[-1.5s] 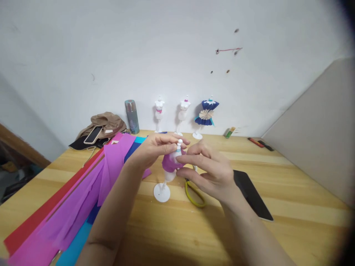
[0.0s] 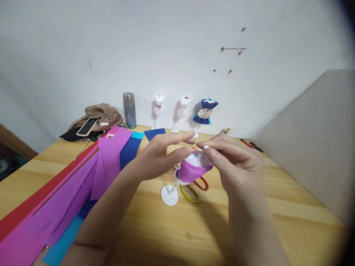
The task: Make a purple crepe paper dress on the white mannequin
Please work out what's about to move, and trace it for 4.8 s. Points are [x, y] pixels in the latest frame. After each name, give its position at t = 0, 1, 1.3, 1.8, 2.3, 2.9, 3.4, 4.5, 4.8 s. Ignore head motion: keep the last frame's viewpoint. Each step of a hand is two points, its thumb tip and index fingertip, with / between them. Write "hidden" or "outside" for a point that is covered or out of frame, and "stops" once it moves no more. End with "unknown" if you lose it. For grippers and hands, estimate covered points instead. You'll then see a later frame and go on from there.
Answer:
white mannequin with purple paper bodice: [186, 173] [189, 174] [190, 173] [195, 174] [196, 174] [192, 168] stops
left hand: [191, 150]/[200, 145] [188, 164]/[195, 161] [187, 164]/[196, 160] [185, 157]/[199, 152] [188, 157]/[191, 159] [185, 153]/[187, 151] [182, 149]/[185, 149] [183, 151]/[188, 150] [184, 142]/[181, 153]
right hand: [205, 149]/[199, 148] [205, 147]/[200, 146] [207, 145]/[201, 146] [212, 142]/[206, 142] [213, 142]/[208, 142] [213, 142]/[209, 142] [213, 141]/[207, 142] stops

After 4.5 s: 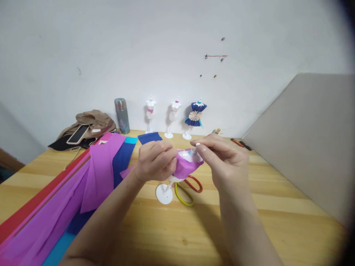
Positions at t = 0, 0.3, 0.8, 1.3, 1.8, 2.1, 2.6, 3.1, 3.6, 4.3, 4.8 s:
left hand: [172, 155]/[176, 154] [173, 146]/[171, 157] [181, 149]/[177, 161] [185, 156]/[181, 165] [175, 150]/[182, 154] [172, 159]/[176, 162] [172, 156]/[168, 166] [175, 160]/[185, 162] [175, 157]/[182, 166] [180, 158]/[181, 167] [180, 154]/[184, 161]

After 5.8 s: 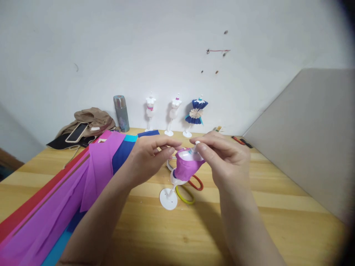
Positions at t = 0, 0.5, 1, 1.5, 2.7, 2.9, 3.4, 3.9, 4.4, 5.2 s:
white mannequin with purple paper bodice: [184, 171] [183, 170] [180, 174] [175, 175] [173, 174] [174, 174] [174, 171] stops
left hand: [173, 148]/[182, 148] [182, 145]/[182, 151] [190, 157]/[192, 159] [190, 155]/[184, 166] [183, 157]/[179, 161] [182, 152]/[180, 167] [164, 151]/[176, 155] [171, 152]/[175, 157] [173, 156]/[170, 161] [176, 157]/[170, 164]
right hand: [197, 144]/[191, 144] [196, 143]/[190, 145] [199, 146]/[196, 142] [192, 177]/[188, 164] [191, 158]/[185, 162] [192, 157]/[185, 161] [194, 154]/[186, 157] [192, 154]/[185, 157] [190, 157]/[185, 154] [188, 160]/[190, 163]

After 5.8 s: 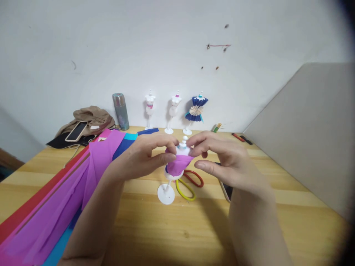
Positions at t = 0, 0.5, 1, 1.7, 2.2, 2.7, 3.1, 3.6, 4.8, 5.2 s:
white mannequin with purple paper bodice: [176, 166] [176, 166] [176, 166] [178, 169] [186, 158] [170, 157] [160, 156] [145, 159] [151, 171] [151, 171]
long purple crepe paper sheets: [77, 183] [77, 183] [77, 183] [77, 183] [77, 183] [77, 183] [77, 183] [77, 183] [71, 192] [65, 194]
left hand: [176, 155]/[172, 160] [173, 154]/[178, 155] [169, 152]/[182, 144] [167, 144]/[180, 136] [170, 174]/[173, 177] unknown
right hand: [192, 160]/[192, 160] [199, 154]/[195, 152] [193, 160]/[187, 152] [192, 147]/[180, 141] [197, 132]/[198, 126] [217, 123]/[210, 115] [195, 128]/[191, 127] [172, 157]/[172, 165] [150, 197]/[155, 205] [149, 199]/[154, 205]

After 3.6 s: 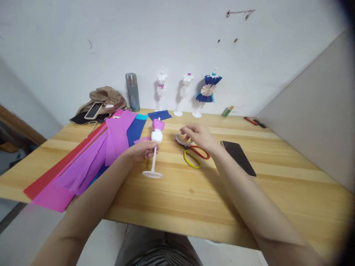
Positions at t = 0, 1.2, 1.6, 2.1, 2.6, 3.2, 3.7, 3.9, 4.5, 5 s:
white mannequin with purple paper bodice: [157, 133] [162, 144] stops
small dark blue crepe paper piece: [160, 115] [160, 115] [160, 115] [160, 115] [160, 115] [160, 115] [162, 117] [161, 109] [179, 129] [176, 144]
long purple crepe paper sheets: [97, 150] [96, 155] [92, 156] [99, 152] stops
left hand: [162, 144]/[158, 149] [128, 141]/[117, 137] [119, 132]/[124, 128] [137, 143]/[132, 140] [136, 139]/[137, 139] [145, 129]/[145, 134] [159, 119]/[157, 116] [155, 111]/[152, 110] [165, 144]/[166, 148] [166, 142]/[163, 135]
right hand: [183, 129]/[183, 136] [162, 160]/[166, 168] [161, 162]/[165, 168] [160, 163]/[164, 168] [160, 165]/[164, 169] [159, 167]/[163, 171] [159, 166]/[164, 172] [159, 166]/[164, 172] [193, 129]/[179, 126] [191, 129]/[179, 129]

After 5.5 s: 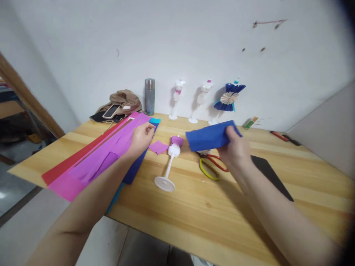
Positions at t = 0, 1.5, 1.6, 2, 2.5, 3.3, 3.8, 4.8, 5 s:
small dark blue crepe paper piece: [212, 137] [179, 131] stops
long purple crepe paper sheets: [108, 150] hidden hidden [112, 147] [92, 155] [82, 163] [112, 149] [104, 153] [115, 148]
long dark blue crepe paper sheet: [134, 168] [134, 168] [133, 168] [128, 167] [117, 156] [128, 154] [145, 173] [133, 160] [128, 129]
long turquoise crepe paper sheet: [116, 197] [116, 197] [116, 197] [115, 193] [125, 155] [114, 188] stops

